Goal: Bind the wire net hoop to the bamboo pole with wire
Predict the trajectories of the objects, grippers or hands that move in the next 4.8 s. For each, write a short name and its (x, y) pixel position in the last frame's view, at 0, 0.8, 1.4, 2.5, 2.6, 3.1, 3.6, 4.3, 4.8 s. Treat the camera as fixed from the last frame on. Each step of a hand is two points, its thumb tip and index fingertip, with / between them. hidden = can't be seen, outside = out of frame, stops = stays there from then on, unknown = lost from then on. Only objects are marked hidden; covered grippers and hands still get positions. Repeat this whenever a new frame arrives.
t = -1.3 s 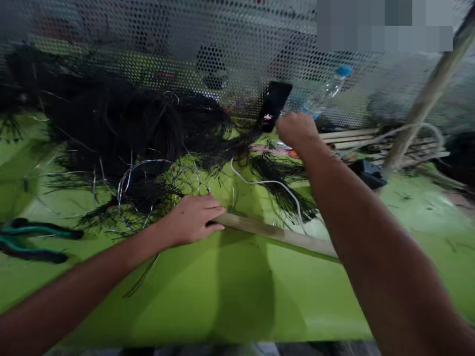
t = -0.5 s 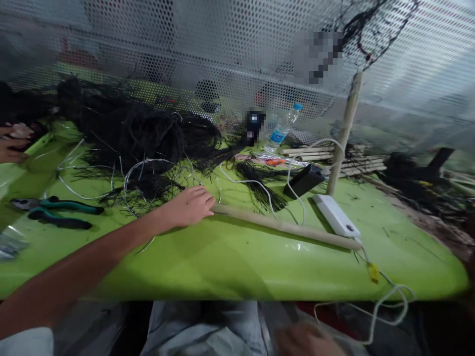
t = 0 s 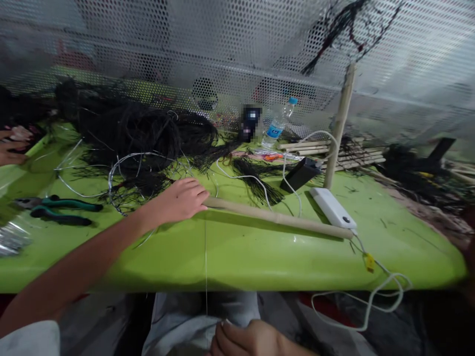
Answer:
bamboo pole: (273, 218) (279, 227) (283, 232) (288, 230) (290, 228) (289, 225) (273, 221) (261, 217) (264, 218)
wire hoop with black net: (141, 183) (151, 200) (152, 202) (155, 201) (156, 201) (161, 198) stops
thin binding wire: (206, 262) (217, 246) (212, 250) (216, 213) (216, 211) (217, 208) (218, 201) (217, 203) (218, 204)
left hand: (208, 205)/(203, 198) (210, 221)/(208, 211) (211, 225)/(209, 217) (213, 226)/(209, 218) (213, 226)/(210, 216) (214, 221)/(216, 217) stops

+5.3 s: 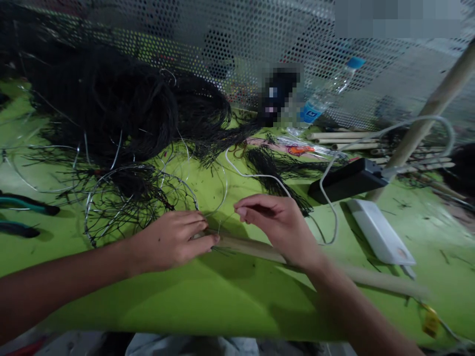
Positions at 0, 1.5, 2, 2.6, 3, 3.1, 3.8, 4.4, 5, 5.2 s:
bamboo pole: (284, 257) (318, 268) (351, 290) (344, 292) (347, 300) (346, 298) (292, 260) (338, 267) stops
wire hoop with black net: (140, 206) (138, 208) (110, 210) (65, 233) (78, 223) (90, 222) (126, 213) (143, 208) stops
thin binding wire: (220, 227) (218, 245) (226, 248) (225, 247) (226, 230) (227, 230) (219, 224) hidden hidden hidden
left hand: (211, 242)/(216, 235) (213, 237)/(218, 230) (220, 247)/(227, 232) (208, 275)/(234, 260) (208, 281)/(235, 259) (208, 278)/(234, 256) (211, 242)/(220, 234) (206, 240)/(218, 226) (220, 233)/(217, 234) (219, 224)/(212, 219)
right hand: (236, 210)/(232, 208) (219, 288)/(212, 268) (234, 315)/(219, 296) (223, 227)/(220, 253) (211, 234)/(209, 234) (208, 235)/(209, 236) (210, 214)/(213, 213) (219, 213)/(215, 217) stops

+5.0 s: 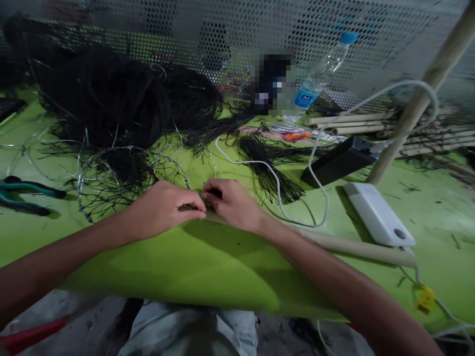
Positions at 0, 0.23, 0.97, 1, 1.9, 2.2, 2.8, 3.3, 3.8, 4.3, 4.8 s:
bamboo pole: (310, 237) (311, 238) (307, 234) (308, 233) (305, 232) (307, 231) (299, 231) stops
wire hoop with black net: (131, 185) (131, 187) (136, 189) (136, 189) (140, 189) (141, 187) (133, 191) stops
left hand: (204, 210)/(202, 212) (204, 204)/(199, 200) (203, 208)/(205, 203) (203, 209)/(205, 204) (203, 200)/(201, 205) (205, 201)/(201, 206) (197, 209)/(198, 198) (195, 221)/(201, 222) (197, 217)/(201, 221) (200, 216)/(201, 216) (201, 209)/(200, 213)
right hand: (206, 196)/(202, 199) (208, 195)/(202, 198) (213, 204)/(205, 205) (213, 204)/(204, 206) (213, 197)/(202, 196) (211, 204)/(207, 201) (201, 206)/(193, 210) (202, 200)/(201, 206) (203, 195)/(203, 200) (205, 202)/(202, 208) (208, 201)/(205, 206)

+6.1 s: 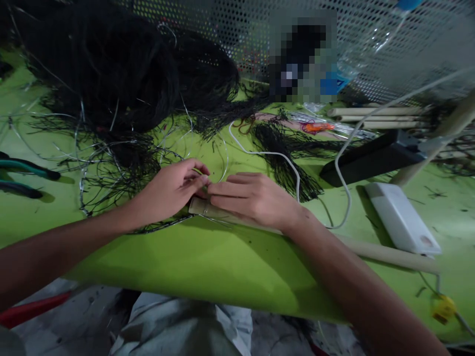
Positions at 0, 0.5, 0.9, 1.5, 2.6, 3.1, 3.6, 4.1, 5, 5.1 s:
bamboo pole: (338, 244) (334, 242) (332, 239) (284, 217) (282, 216) (282, 214) (279, 214) (279, 213) (288, 217) (291, 219)
left hand: (210, 180)/(210, 178) (208, 213)/(213, 205) (208, 209)/(207, 206) (208, 208)/(201, 194) (206, 206)/(203, 197) (207, 206)/(203, 199) (206, 207)/(204, 200) (207, 207)/(207, 199) (216, 194)/(218, 197) (216, 195)/(217, 197)
right hand: (216, 210)/(213, 202) (217, 210)/(215, 201) (219, 211)/(216, 203) (220, 197)/(217, 200) (220, 192)/(214, 199) (220, 193)/(217, 198) (223, 192)/(221, 198) (216, 194)/(220, 198) stops

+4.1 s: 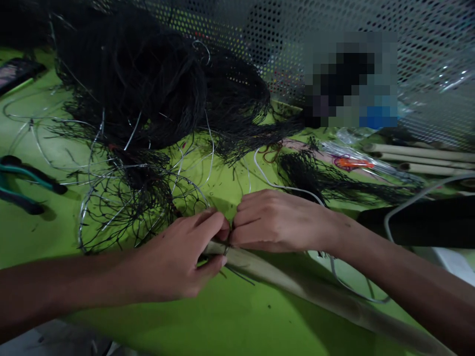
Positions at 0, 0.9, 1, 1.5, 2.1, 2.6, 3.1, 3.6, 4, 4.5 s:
bamboo pole: (319, 294) (334, 306) (336, 308) (343, 309) (346, 314) (346, 314) (371, 340) (331, 317) outside (341, 320)
wire hoop with black net: (137, 208) (146, 209) (148, 208) (152, 210) (153, 206) (146, 203) (140, 211) (139, 212) (135, 220) (137, 213)
thin binding wire: (226, 249) (226, 253) (225, 255) (224, 253) (225, 250) (223, 257) stops
left hand: (221, 254)/(221, 243) (234, 243)/(235, 244) (234, 243)/(233, 243) (224, 238)/(220, 246) (223, 249)/(222, 241) (211, 258)/(216, 246) (208, 263)/(212, 261) (221, 264)/(225, 250) (224, 265)/(230, 259) (225, 265)/(219, 259)
right hand: (235, 244)/(237, 244) (234, 242)/(233, 236) (235, 242)/(234, 237) (239, 237)/(236, 244) (238, 243)/(234, 245) (238, 249)/(243, 251) (235, 286)/(253, 289) (236, 264)/(235, 252) (236, 272)/(226, 256) (229, 245)/(241, 249)

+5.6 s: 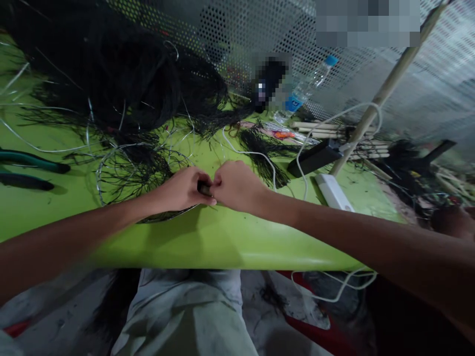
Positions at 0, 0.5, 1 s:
right hand: (217, 187)/(223, 192) (226, 198)/(222, 192) (220, 191)/(226, 193)

